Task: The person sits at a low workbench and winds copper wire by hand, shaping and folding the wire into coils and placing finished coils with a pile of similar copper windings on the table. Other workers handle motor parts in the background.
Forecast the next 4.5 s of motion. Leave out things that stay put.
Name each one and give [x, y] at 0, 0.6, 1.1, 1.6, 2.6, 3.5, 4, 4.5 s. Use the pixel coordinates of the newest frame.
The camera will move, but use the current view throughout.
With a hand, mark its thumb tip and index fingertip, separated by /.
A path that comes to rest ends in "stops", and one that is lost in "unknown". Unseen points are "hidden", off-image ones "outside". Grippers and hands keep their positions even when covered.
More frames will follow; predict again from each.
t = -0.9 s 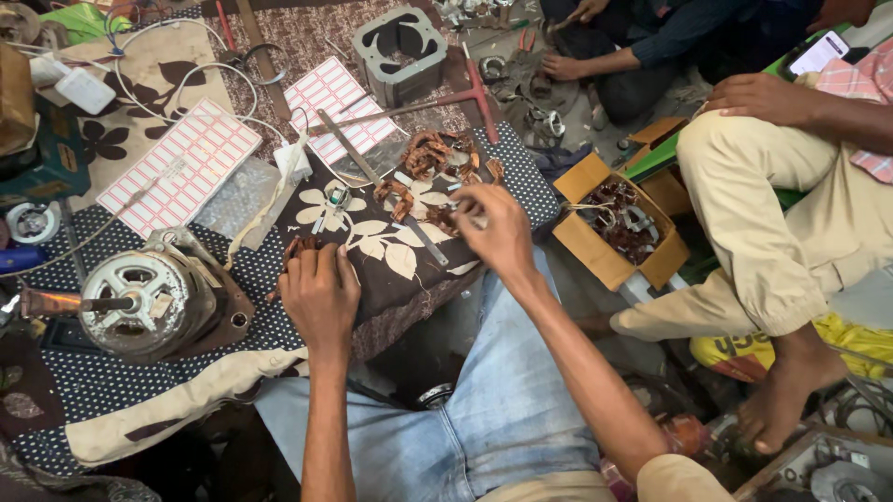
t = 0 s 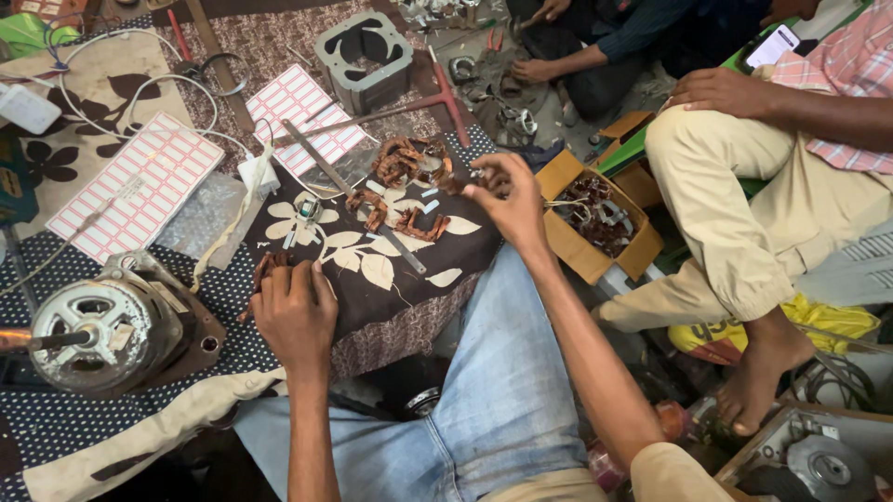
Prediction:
small copper wire coil: [490, 181] [438, 161] [390, 164] [315, 250] [318, 247] [302, 265] [302, 269] [291, 266]
left hand: [315, 266]/[308, 265] [316, 266]/[308, 265] [307, 276]/[300, 277] [313, 305]/[288, 283] [312, 256]/[305, 259] [273, 263]/[291, 289] [280, 267]/[291, 272] [257, 269]/[272, 265]
right hand: [468, 191]/[477, 163] [433, 164]/[434, 147] [408, 162]/[416, 147] [338, 249]/[335, 230] [329, 244]/[333, 235] [319, 262]/[307, 254] [319, 255]/[319, 254] [321, 263]/[329, 283]

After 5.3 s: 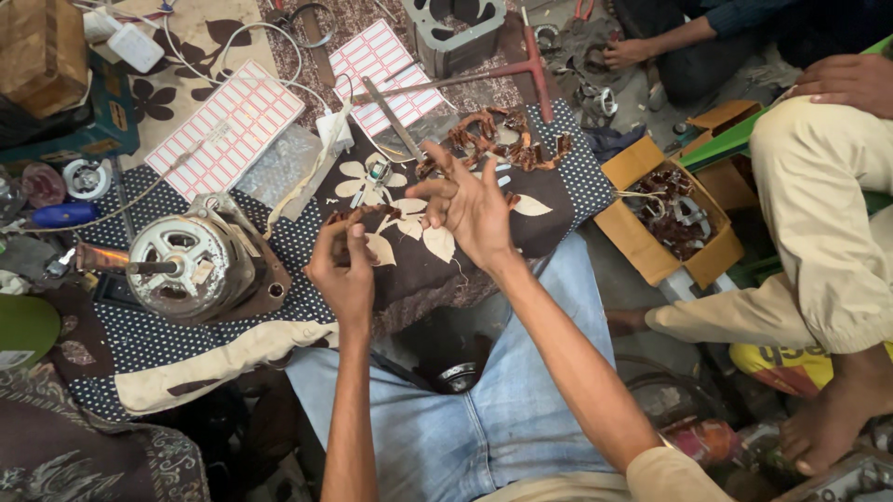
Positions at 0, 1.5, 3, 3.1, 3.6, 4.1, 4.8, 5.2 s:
small copper wire coil: [368, 216] [398, 222] [458, 189] [455, 193] [452, 212] [444, 214] [463, 210] [458, 206]
left hand: [357, 224]/[358, 222] [380, 225]/[390, 246] [434, 210]/[459, 227] [436, 213]/[460, 237] [438, 232]/[452, 263] [431, 237]/[445, 250] [476, 231]/[471, 235] [473, 233]/[474, 236]
right hand: [498, 155]/[431, 141] [410, 211]/[407, 204] [480, 165]/[455, 185] [477, 167]/[453, 190] [469, 180]/[450, 206] [458, 186]/[440, 202] [479, 169]/[464, 201] [475, 159]/[463, 191]

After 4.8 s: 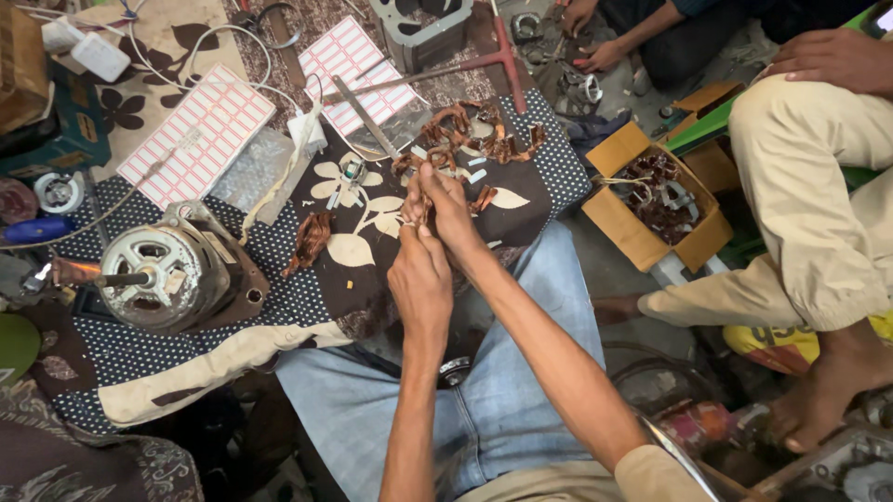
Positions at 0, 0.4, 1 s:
small copper wire coil: [414, 209] [410, 205] [385, 184]
left hand: [426, 230]/[424, 234] [423, 232]/[427, 235] [368, 204]/[376, 218]
right hand: [429, 166]/[417, 200] [425, 156]/[416, 189] [388, 191]/[377, 185]

